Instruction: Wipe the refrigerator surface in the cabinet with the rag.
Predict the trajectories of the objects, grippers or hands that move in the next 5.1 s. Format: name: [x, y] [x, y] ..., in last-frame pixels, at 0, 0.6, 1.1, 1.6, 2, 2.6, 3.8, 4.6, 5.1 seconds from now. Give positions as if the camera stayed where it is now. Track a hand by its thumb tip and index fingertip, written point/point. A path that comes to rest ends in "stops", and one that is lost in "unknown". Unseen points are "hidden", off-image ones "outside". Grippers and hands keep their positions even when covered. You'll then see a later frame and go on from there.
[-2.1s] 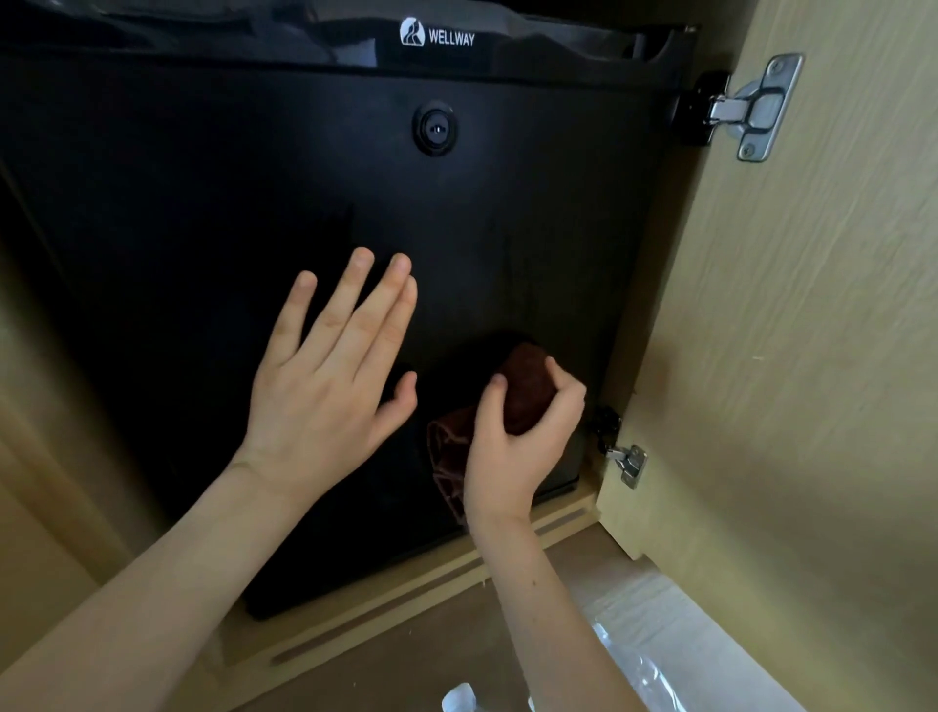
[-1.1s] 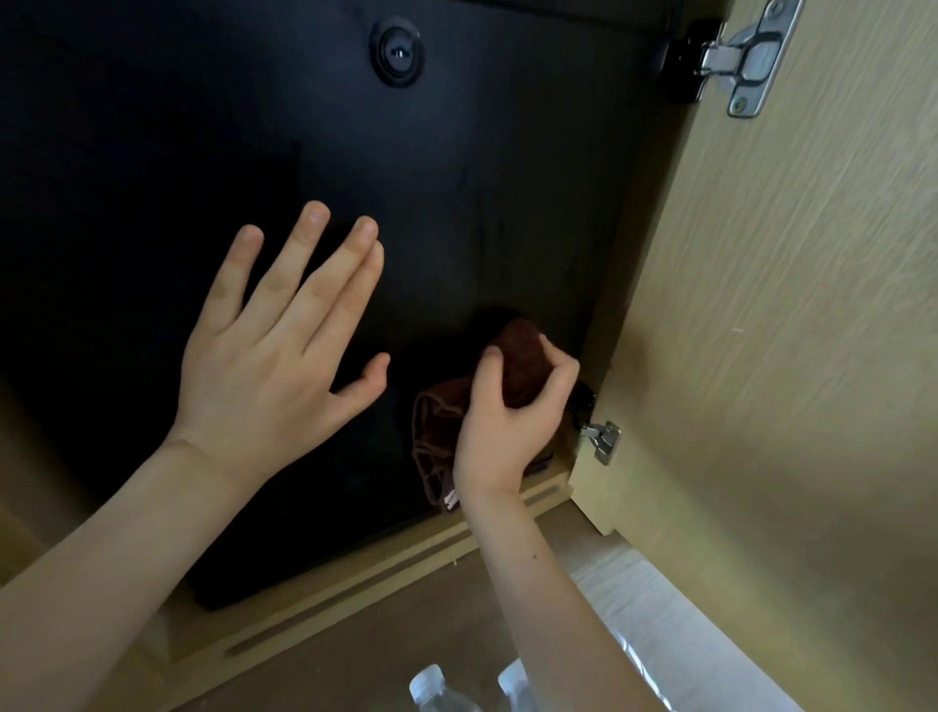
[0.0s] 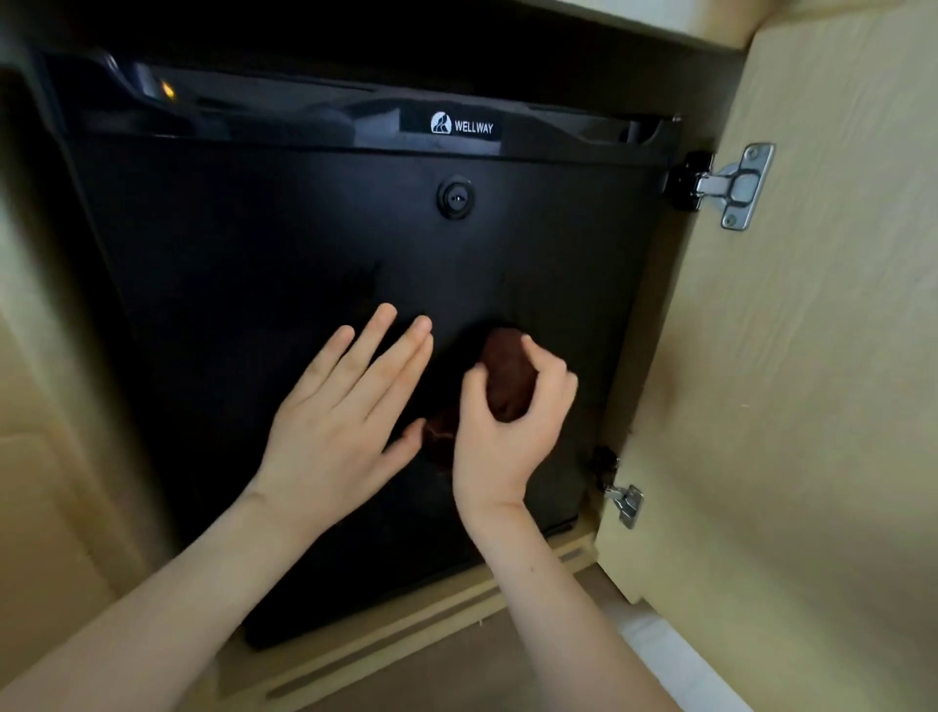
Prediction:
dark brown rag: [494, 389] [493, 342] [516, 399] [558, 432] [489, 422] [504, 450] [542, 486] [552, 319] [432, 455]
left hand: [412, 398]/[414, 321] [393, 398]/[400, 316] [392, 398]/[402, 313] [403, 385]/[409, 299] [419, 386]/[426, 303] [423, 393]/[425, 314] [423, 394]/[428, 318] [403, 394]/[411, 318] [293, 420]/[300, 323]
right hand: [479, 364]/[513, 340] [489, 313]/[522, 291] [532, 345]/[563, 336] [590, 379]/[606, 384] [508, 372]/[536, 362] [522, 401]/[551, 395] [563, 440]/[586, 437] [565, 261]/[594, 255] [419, 421]/[454, 394]

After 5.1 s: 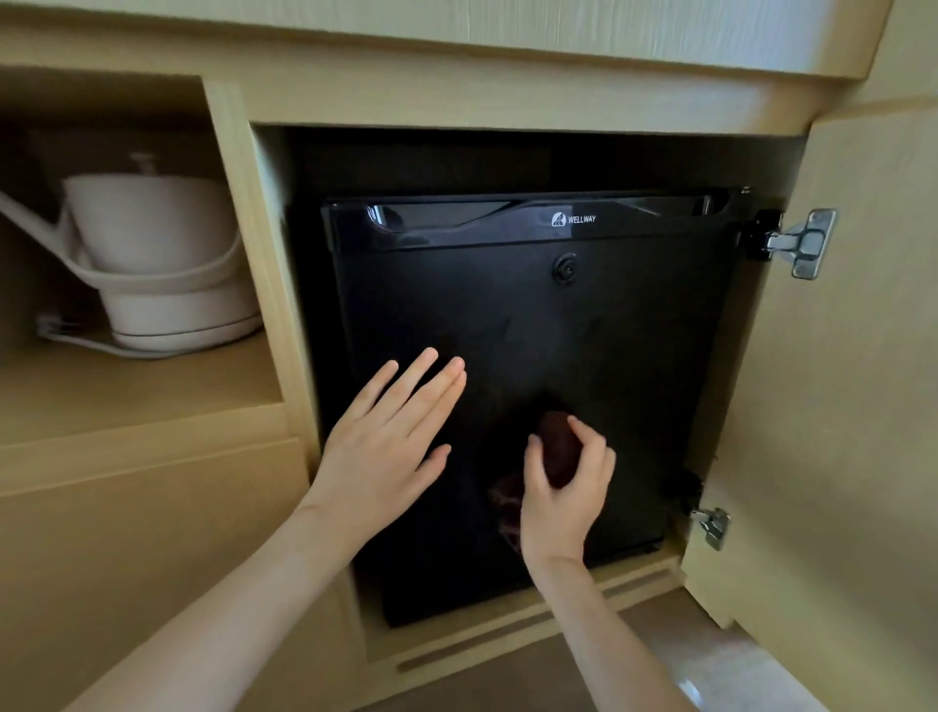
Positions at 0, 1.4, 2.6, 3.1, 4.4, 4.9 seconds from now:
dark brown rag: [542, 467] [500, 362] [464, 539] [464, 541] [414, 555] [472, 532]
left hand: [438, 435]/[450, 363] [412, 376]/[404, 285] [414, 433]/[421, 356] [415, 437]/[423, 358] [425, 419]/[421, 349] [426, 420]/[419, 347]
right hand: [530, 439]/[560, 417] [479, 338]/[506, 307] [441, 527]/[461, 493] [440, 526]/[476, 497] [397, 533]/[436, 515] [463, 501]/[498, 488]

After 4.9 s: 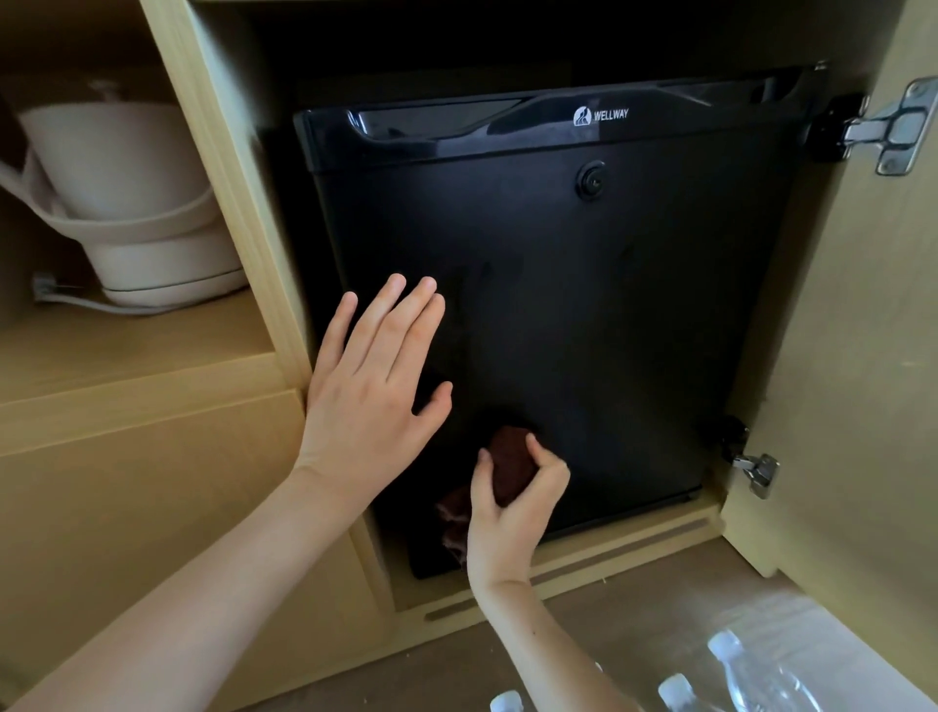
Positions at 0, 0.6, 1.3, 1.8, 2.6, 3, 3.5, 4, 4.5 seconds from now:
dark brown rag: [494, 484] [527, 499] [551, 491] [556, 486] [561, 401] [568, 478] [542, 526] [437, 543] [457, 443]
left hand: [437, 367]/[424, 284] [443, 362]/[437, 279] [453, 350]/[451, 268] [462, 349]/[463, 262] [471, 344]/[479, 261] [478, 351]/[489, 269] [473, 361]/[485, 283] [463, 369]/[480, 291] [441, 350]/[470, 295]
right hand: [483, 453]/[521, 438] [536, 456]/[573, 452] [566, 445]/[599, 444] [569, 441]/[602, 438] [556, 361]/[595, 349] [585, 428]/[618, 426] [551, 484]/[585, 481] [440, 504]/[473, 496] [433, 422]/[469, 394]

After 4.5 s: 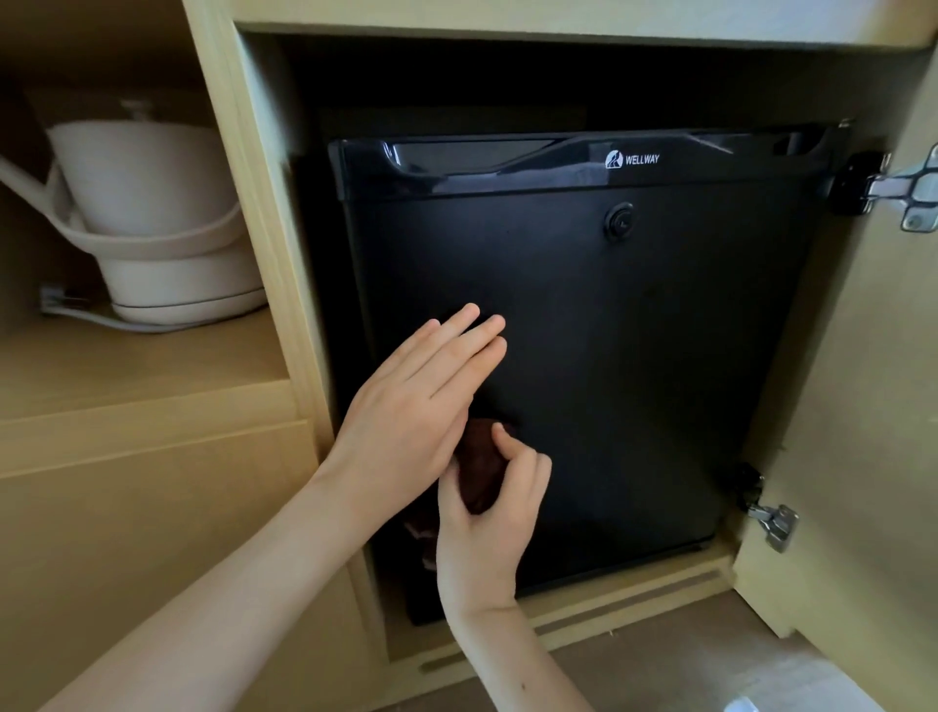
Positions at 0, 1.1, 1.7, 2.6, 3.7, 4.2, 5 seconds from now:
dark brown rag: [469, 482] [598, 431] [670, 361] [625, 466] [516, 570] [497, 537] [566, 524]
left hand: [458, 384]/[491, 328] [507, 375]/[513, 293] [532, 373]/[542, 295] [512, 396]/[529, 325] [508, 405]/[524, 338] [488, 415]/[507, 348] [475, 420]/[502, 352]
right hand: [445, 458]/[485, 431] [588, 395]/[626, 376] [684, 300]/[716, 292] [616, 421]/[658, 411] [544, 532]/[575, 534] [514, 491]/[548, 486] [586, 473]/[621, 472]

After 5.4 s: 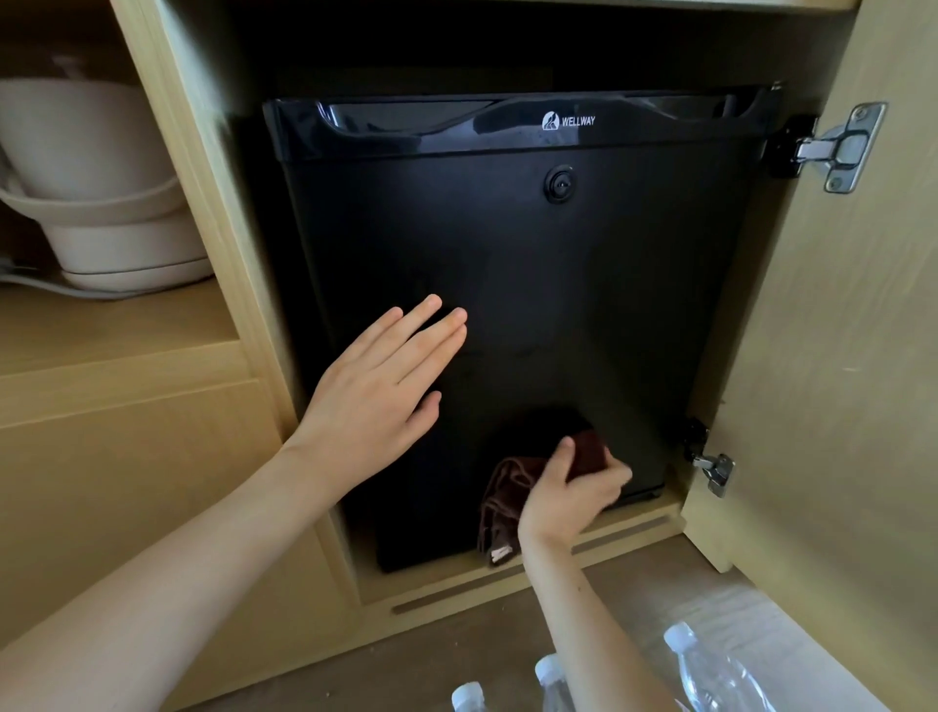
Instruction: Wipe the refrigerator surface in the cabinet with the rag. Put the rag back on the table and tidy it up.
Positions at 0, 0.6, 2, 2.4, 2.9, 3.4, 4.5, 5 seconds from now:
dark brown rag: [536, 484] [517, 555] hidden hidden hidden hidden hidden hidden
left hand: [432, 381]/[454, 317] [452, 487]/[455, 444] unknown
right hand: [569, 439]/[596, 445] [513, 515]/[539, 488] unknown

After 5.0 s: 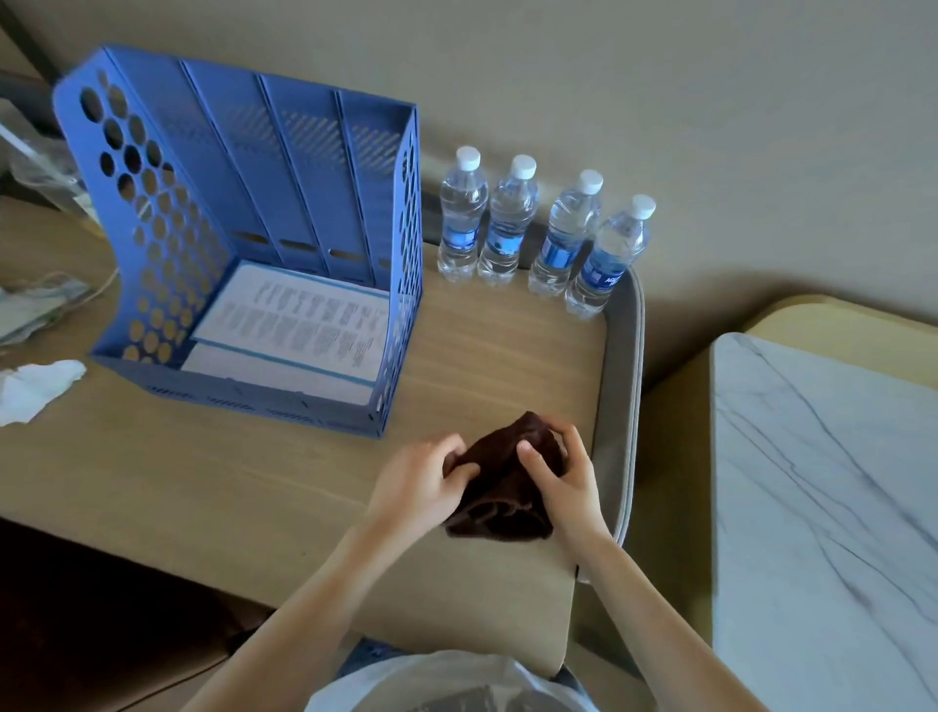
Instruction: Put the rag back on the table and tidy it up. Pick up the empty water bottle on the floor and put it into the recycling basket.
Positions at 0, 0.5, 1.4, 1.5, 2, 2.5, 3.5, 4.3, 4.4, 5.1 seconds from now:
dark brown rag: [506, 482] [506, 479] [505, 474] [495, 468] [493, 472] [494, 480] [522, 328] stops
left hand: [473, 465]/[458, 469] [470, 461]/[465, 436] [477, 462]/[476, 442] [479, 504]/[475, 473] [432, 500]/[459, 478] [468, 510]/[473, 467] [511, 345]/[512, 309] [467, 510]/[459, 494] [454, 549]/[450, 525] outside
right hand: [517, 444]/[532, 423] [528, 464]/[551, 453] [528, 475]/[550, 458] [502, 514]/[524, 491] [548, 524]/[538, 497] [511, 519]/[520, 473] [519, 351]/[531, 315] [491, 526]/[507, 507] [487, 562]/[505, 544] outside

